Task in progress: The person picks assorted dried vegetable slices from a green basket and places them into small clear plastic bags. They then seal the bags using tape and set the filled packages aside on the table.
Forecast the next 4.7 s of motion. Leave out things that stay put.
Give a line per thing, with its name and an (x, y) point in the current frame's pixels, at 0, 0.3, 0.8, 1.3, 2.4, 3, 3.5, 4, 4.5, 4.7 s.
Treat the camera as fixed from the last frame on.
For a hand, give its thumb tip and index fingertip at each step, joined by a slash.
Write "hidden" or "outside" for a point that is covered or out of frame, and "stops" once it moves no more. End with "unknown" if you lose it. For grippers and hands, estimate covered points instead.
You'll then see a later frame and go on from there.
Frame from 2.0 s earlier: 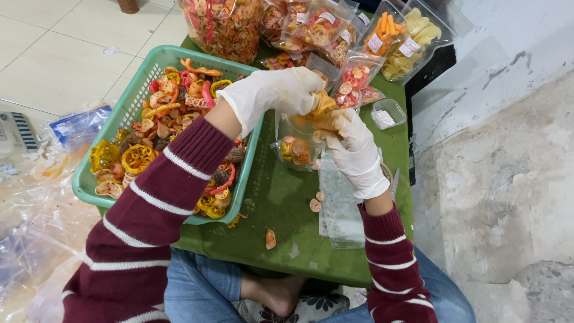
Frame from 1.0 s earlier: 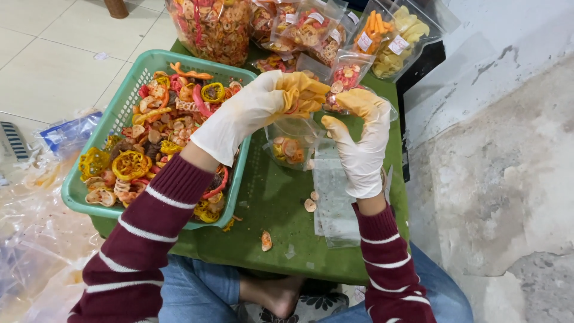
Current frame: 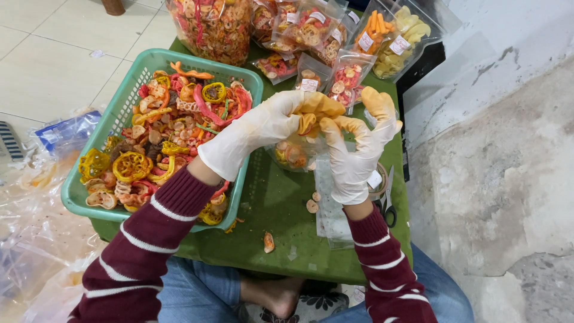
small clear plastic zip bag: (293, 151) (293, 151) (293, 151) (293, 151) (293, 151) (290, 151) (292, 151) (292, 146) (296, 139) (295, 141)
left hand: (322, 120)/(341, 105) (319, 115)/(338, 98) (311, 113)/(330, 93) (310, 114)/(329, 94) (309, 112)/(327, 92) (306, 106)/(319, 90) (299, 114)/(309, 111) (287, 104)/(301, 96) (286, 114)/(292, 116) (285, 120)/(290, 119)
right hand: (323, 120)/(334, 119) (358, 109)/(365, 113) (439, 112)/(446, 100) (436, 130)/(450, 112) (416, 105)/(413, 89) (305, 133)/(313, 115) (306, 135)/(312, 123) (321, 126)/(313, 124) (329, 110)/(327, 112) (331, 114)/(328, 117)

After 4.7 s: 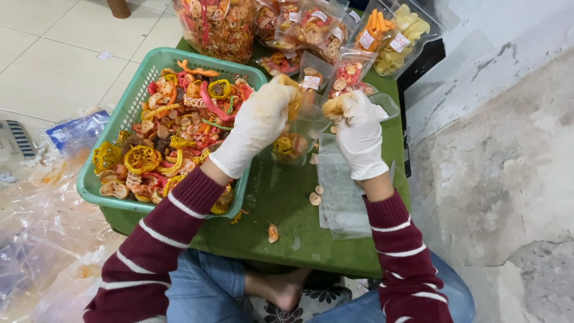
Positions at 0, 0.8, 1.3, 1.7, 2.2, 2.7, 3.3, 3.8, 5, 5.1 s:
small clear plastic zip bag: (299, 132) (291, 127) (285, 127) (285, 128) (285, 128) (291, 140) (296, 139) (297, 140) (293, 145) (293, 145)
handful of orange dried slices: hidden hidden hidden (186, 102) (266, 60) (318, 94) (317, 105) (319, 105) (306, 118) (307, 119)
left hand: (289, 113)/(294, 112) (204, 117)/(207, 108) (202, 136)/(202, 125) (187, 112)/(181, 104) (248, 74)/(272, 57) (309, 97)/(325, 89) (308, 111)/(319, 106) (311, 118)/(317, 112) (312, 123)/(311, 117) (318, 120)/(316, 120)
right hand: (334, 107)/(330, 109) (320, 115)/(323, 111) (310, 120)/(315, 114) (312, 120)/(318, 114) (317, 119)/(316, 115) (316, 118)/(318, 117) (321, 115)/(327, 106) (323, 118)/(329, 114) (313, 124)/(316, 115) (314, 124)/(313, 118)

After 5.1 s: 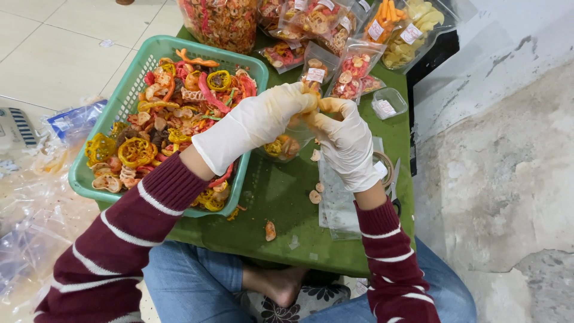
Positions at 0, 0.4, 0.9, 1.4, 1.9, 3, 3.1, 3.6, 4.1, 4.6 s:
small clear plastic zip bag: (289, 141) (289, 140) (289, 136) (287, 127) (282, 127) (282, 128) (281, 129) (290, 138) (292, 137) (305, 121)
handful of orange dried slices: (305, 114) (288, 138) (287, 140) (286, 135) (282, 136) (281, 135) (281, 137) hidden hidden hidden
yellow ring-shaped dried slice: (178, 136) (178, 136) (178, 136) hidden hidden (229, 97) (261, 87) (315, 100) (305, 116) hidden
left hand: (316, 114)/(315, 114) (325, 100)/(327, 99) (320, 88)/(326, 84) (270, 78)/(290, 67) (182, 134)/(186, 115) (219, 90)/(221, 79) (246, 74)/(250, 67) (294, 101)/(303, 95) (290, 103)/(297, 101) (295, 106)/(300, 112)
right hand: (311, 120)/(310, 113) (315, 119)/(315, 118) (315, 119)/(313, 111) (314, 117)/(321, 109) (312, 120)/(321, 109) (312, 120)/(319, 111) (311, 122)/(318, 113) (316, 121)/(327, 106) (315, 118)/(324, 95) (323, 108)/(353, 83)

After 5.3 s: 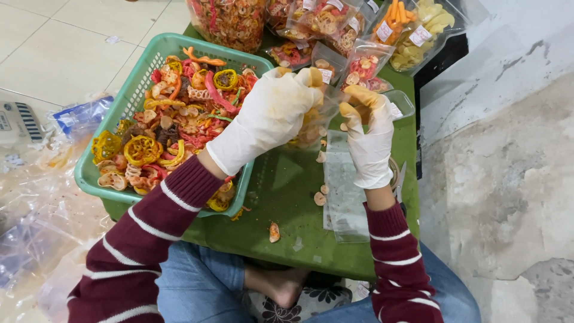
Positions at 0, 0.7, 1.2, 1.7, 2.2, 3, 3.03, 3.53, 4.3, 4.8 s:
small clear plastic zip bag: (314, 121) (307, 119) (301, 123) (308, 117) (307, 116) (298, 129) stops
left hand: (304, 111)/(304, 116) (322, 99)/(319, 96) (282, 96)/(304, 57) (283, 106)/(296, 95) (287, 107)/(296, 95) (278, 117)/(285, 108) (275, 116)/(282, 107) (176, 131)/(180, 118) (201, 141)/(215, 117) (216, 139)/(223, 121)
right hand: (338, 105)/(351, 90) (342, 105)/(345, 97) (331, 119)/(328, 116) (332, 114)/(334, 115) (331, 118)/(334, 120) (320, 122)/(325, 124) (319, 122)/(325, 123) stops

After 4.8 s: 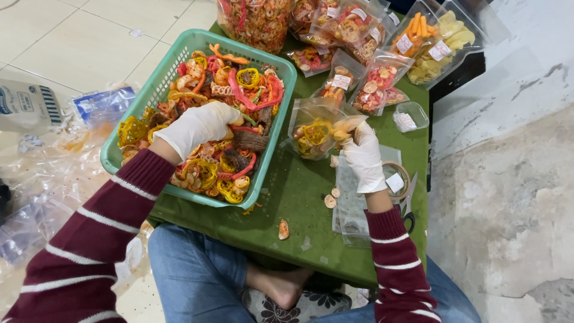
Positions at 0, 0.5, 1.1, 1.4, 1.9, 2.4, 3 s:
small clear plastic zip bag: (317, 128) (316, 127) (324, 138) (324, 134) (328, 131) (330, 132) (334, 126)
red dried strip: hidden (252, 89) (331, 120) (324, 133) (334, 131) (340, 133) (341, 128)
left hand: (234, 135)/(243, 119) (236, 63)/(240, 65) (338, 102)/(336, 105) (327, 99)/(339, 85) (309, 96)/(321, 76) (313, 107)/(316, 101) (306, 111)/(303, 85)
right hand: (335, 128)/(341, 128) (337, 127)/(339, 128) (336, 130)/(339, 129) (335, 129)/(339, 131) (346, 128)/(350, 131) (350, 132)/(353, 136) (352, 128)/(348, 129)

